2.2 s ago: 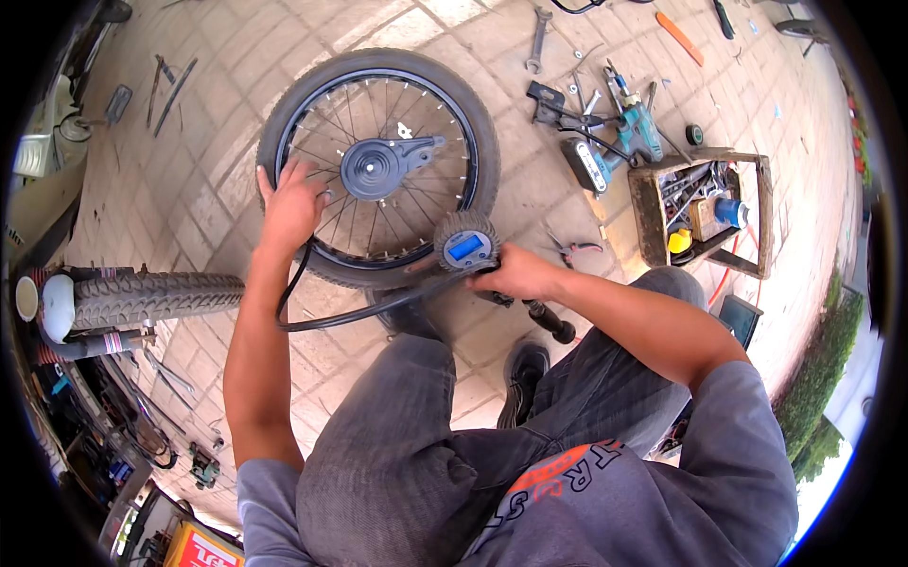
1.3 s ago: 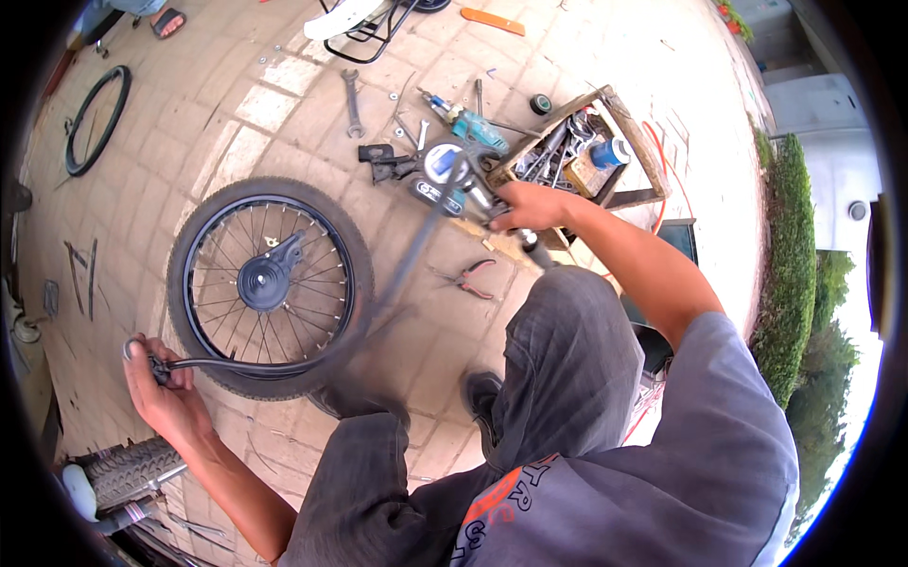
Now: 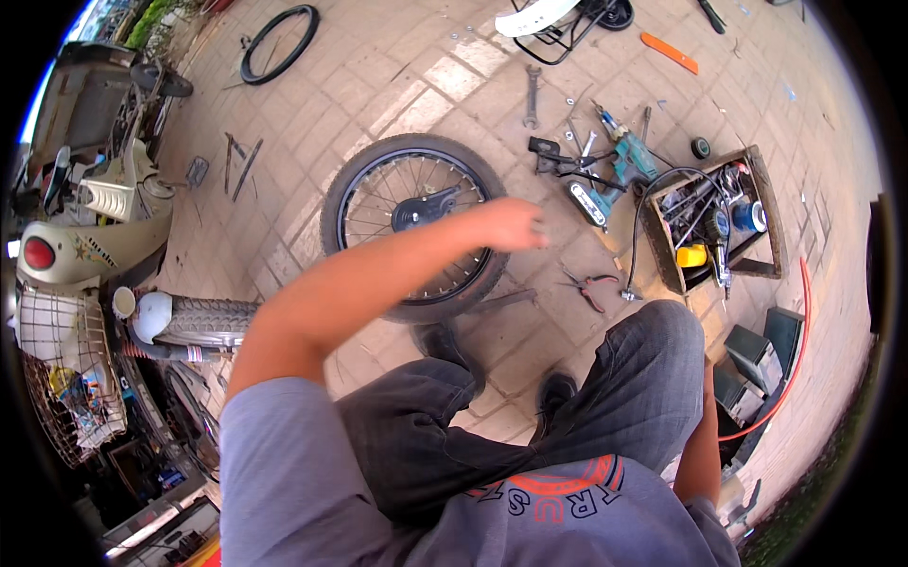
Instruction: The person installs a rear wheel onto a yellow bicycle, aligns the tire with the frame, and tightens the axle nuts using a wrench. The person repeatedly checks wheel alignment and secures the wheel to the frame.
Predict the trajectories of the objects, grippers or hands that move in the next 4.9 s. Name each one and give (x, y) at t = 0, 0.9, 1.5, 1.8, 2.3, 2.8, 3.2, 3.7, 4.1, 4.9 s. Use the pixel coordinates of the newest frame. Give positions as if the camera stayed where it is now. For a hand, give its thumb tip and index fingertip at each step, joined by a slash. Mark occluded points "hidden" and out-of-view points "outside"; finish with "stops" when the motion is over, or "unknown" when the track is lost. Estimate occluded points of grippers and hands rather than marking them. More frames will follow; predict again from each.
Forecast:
bicycle rear wheel with knobby tire: (416, 224) (527, 154) (544, 130) (507, 154) (388, 171) (382, 162) (399, 177) (549, 191) (548, 192) (541, 188)
left hand: (541, 242)/(539, 219) (381, 242)/(382, 241) (390, 223)/(390, 220) (374, 193)/(384, 186) (336, 175)/(331, 152) (343, 161)/(323, 151) (332, 192)/(350, 169) (433, 239)/(426, 227) (437, 242)/(431, 237) (413, 220)/(421, 218)
right hand: (697, 344)/(688, 346) (473, 231)/(512, 164) (492, 136)/(519, 106) (412, 161)/(460, 131) (564, 146)/(572, 152) (625, 244)/(634, 244) (559, 173)/(575, 166) (556, 166)/(590, 129) (547, 168)/(596, 131) (517, 168)/(566, 126)

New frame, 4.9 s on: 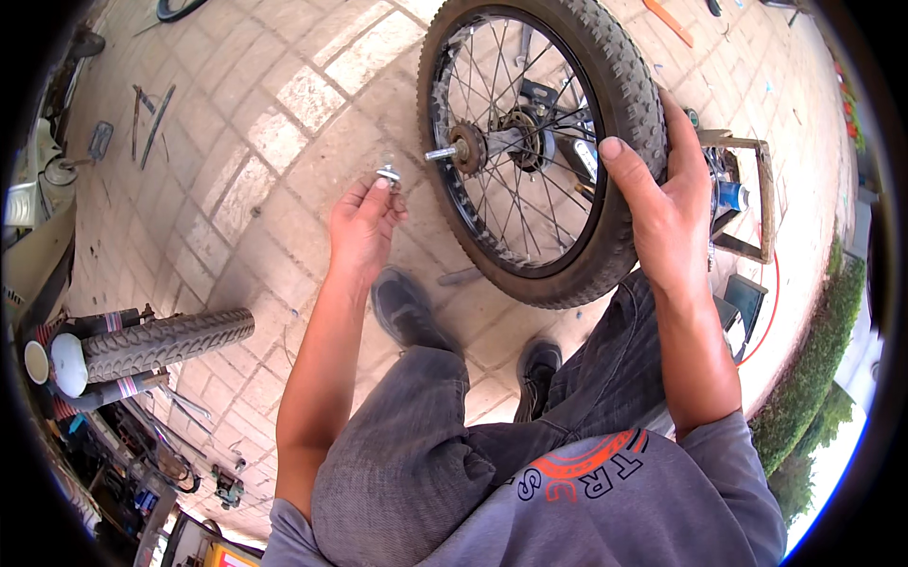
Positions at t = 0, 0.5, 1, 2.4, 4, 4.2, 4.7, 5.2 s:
bicycle rear wheel with knobby tire: (541, 145) (537, 151) (476, 88) (454, 149) (358, 103) (367, 98) (427, 78) (360, 111)
small silver chain tensioner bolt: (387, 176) (419, 174) hidden hidden hidden hidden hidden hidden
left hand: (382, 181)/(390, 178) (407, 181)/(419, 184) (305, 165)/(325, 134) (434, 231)/(353, 123) (265, 55)/(270, 44) (287, 58)/(275, 44) (420, 118)/(372, 60) (305, 154)/(293, 108)
right hand: (610, 140)/(648, 94) (601, 144)/(643, 93) (503, 155)/(512, 81) (606, 212)/(607, 189) (592, 233)/(600, 230) (579, 153)/(581, 153) (531, 121)/(524, 111) (434, 210)/(425, 202)

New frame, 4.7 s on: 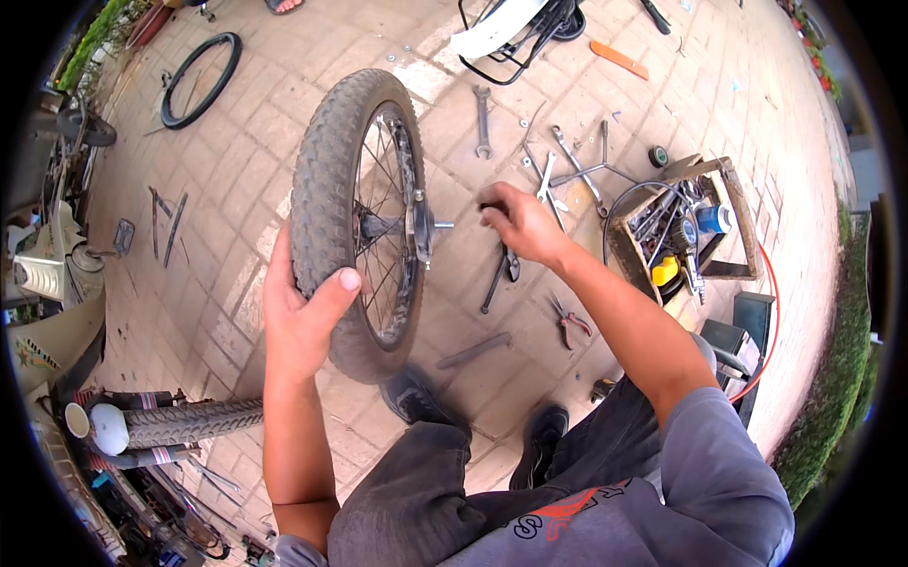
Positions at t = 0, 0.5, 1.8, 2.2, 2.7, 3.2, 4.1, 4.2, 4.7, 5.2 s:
bicycle rear wheel with knobby tire: (360, 227) (331, 244) (364, 244) (365, 238) (368, 236) (375, 231) (391, 216) (397, 215) (440, 175) hidden
left hand: (353, 268)/(324, 212) (286, 295)/(279, 248) (362, 313)/(329, 246) (365, 300)/(324, 242) (355, 298)/(326, 245) (359, 292)/(330, 234) (371, 224)/(352, 184) (372, 207)/(360, 175) (333, 85)/(347, 96) (319, 79)/(330, 93)
right hand: (488, 214)/(483, 206) (408, 312)/(402, 305) (363, 297)/(376, 315) (370, 293)/(370, 311) (364, 289)/(359, 300) (366, 287)/(360, 299) (382, 235)/(382, 228) (385, 229)/(389, 214) (424, 175)/(456, 151) unknown

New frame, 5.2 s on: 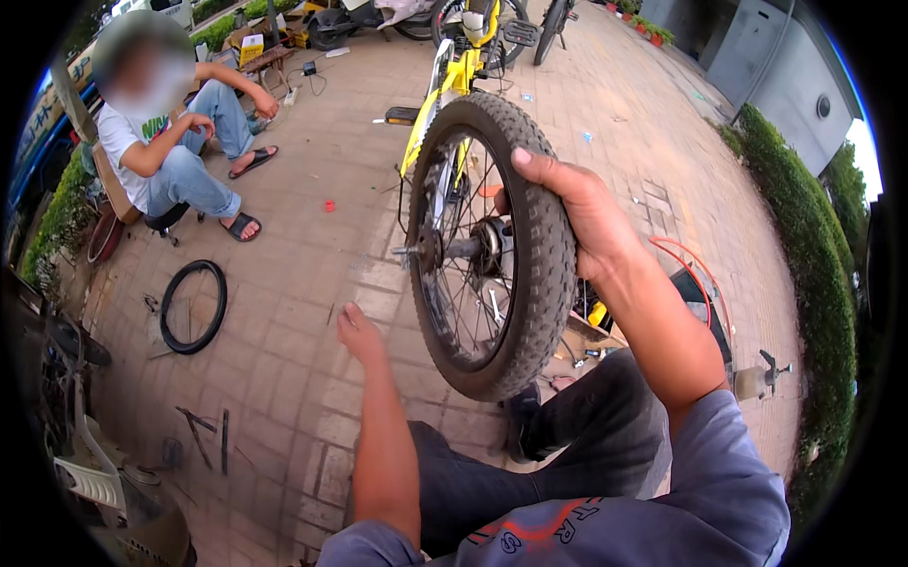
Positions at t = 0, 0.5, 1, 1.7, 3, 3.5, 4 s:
bicycle rear wheel with knobby tire: (490, 247) (422, 186) (443, 137) (428, 134) (430, 161) (431, 150) (436, 154)
bicycle chain: (439, 124) (439, 124) (439, 124) (439, 124) (439, 124) (439, 124) (440, 88)
left hand: (347, 307)/(349, 312) (341, 321)/(340, 326) (362, 216)/(358, 229) (385, 199)/(389, 199) (409, 209)/(415, 211) (378, 165)/(379, 166) (449, 103)/(434, 99)
right hand: (513, 158)/(503, 182) (417, 124)/(424, 133) (429, 95)/(428, 106) (430, 104)/(428, 117) (470, 135)/(458, 148) (455, 141)/(456, 150) (443, 141)/(453, 150)

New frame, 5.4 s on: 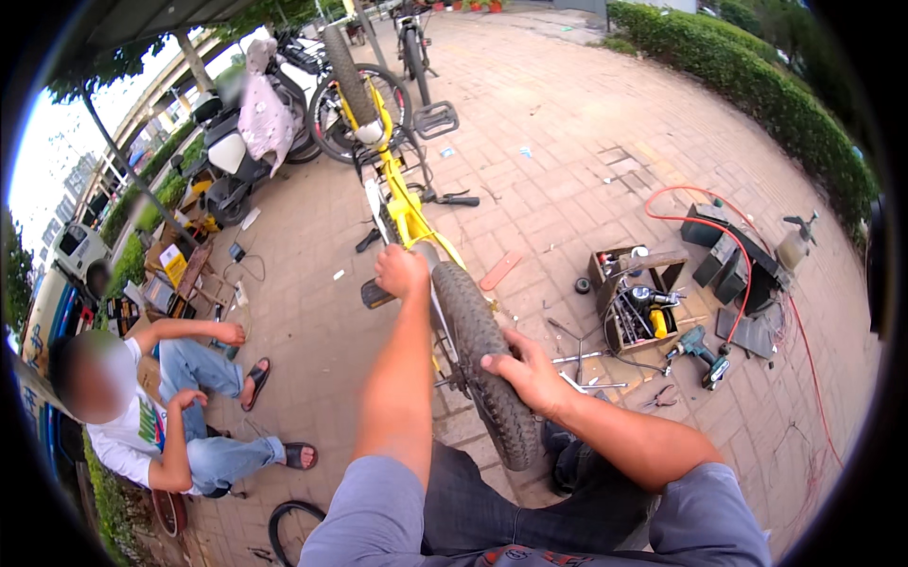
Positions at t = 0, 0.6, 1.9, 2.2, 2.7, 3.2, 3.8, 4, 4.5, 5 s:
bicycle rear wheel with knobby tire: (482, 363) (480, 362) (478, 352) (474, 345) (465, 341) (461, 347) (463, 354) (464, 356) (468, 359) (465, 365)
bicycle chain: (389, 234) (390, 232) (391, 287) (396, 297) (401, 308) (403, 315) (410, 312) (411, 314) (411, 319) (407, 332)
left hand: (411, 253)/(396, 252) (401, 242)/(396, 248) (402, 314)/(395, 288) (408, 339)/(399, 311) (432, 372)/(426, 338) (438, 365)/(433, 337) (464, 377)/(449, 370) (463, 375)/(450, 372) (475, 388)/(463, 388) (469, 390)/(459, 391)
right hand: (486, 356)/(490, 333) (480, 352)/(488, 328) (486, 322)/(477, 315) (477, 308)/(472, 306) (464, 314)/(461, 306) (456, 322)/(458, 309) (462, 323)/(458, 317) (463, 321)/(460, 316) (463, 321)/(460, 320) (462, 328)/(461, 326)

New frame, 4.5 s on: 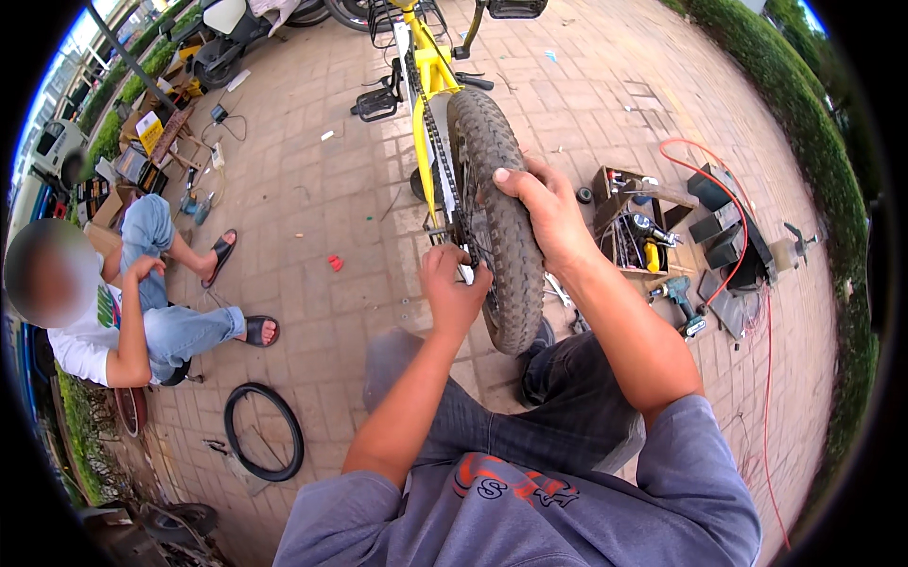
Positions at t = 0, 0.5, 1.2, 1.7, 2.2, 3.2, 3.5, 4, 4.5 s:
bicycle rear wheel with knobby tire: (495, 221) (488, 229) (486, 230) (490, 232) (491, 235) (477, 224) stops
bicycle chain: (440, 159) (433, 173) stops
left hand: (476, 265)/(463, 263) (468, 267)/(459, 266) (468, 272)/(454, 269) (448, 266)/(444, 253) (458, 262)/(459, 254) (441, 253)/(444, 253) (422, 259)/(429, 262) (389, 237)/(417, 211) (352, 254)/(410, 220)
right hand: (503, 173)/(491, 176) (498, 182)/(489, 185) (499, 188)/(488, 187) (508, 192)/(496, 192) (504, 182)/(495, 190) (476, 154)/(466, 170) (478, 135)/(457, 167) (560, 179)/(549, 184) (520, 201)/(513, 193)

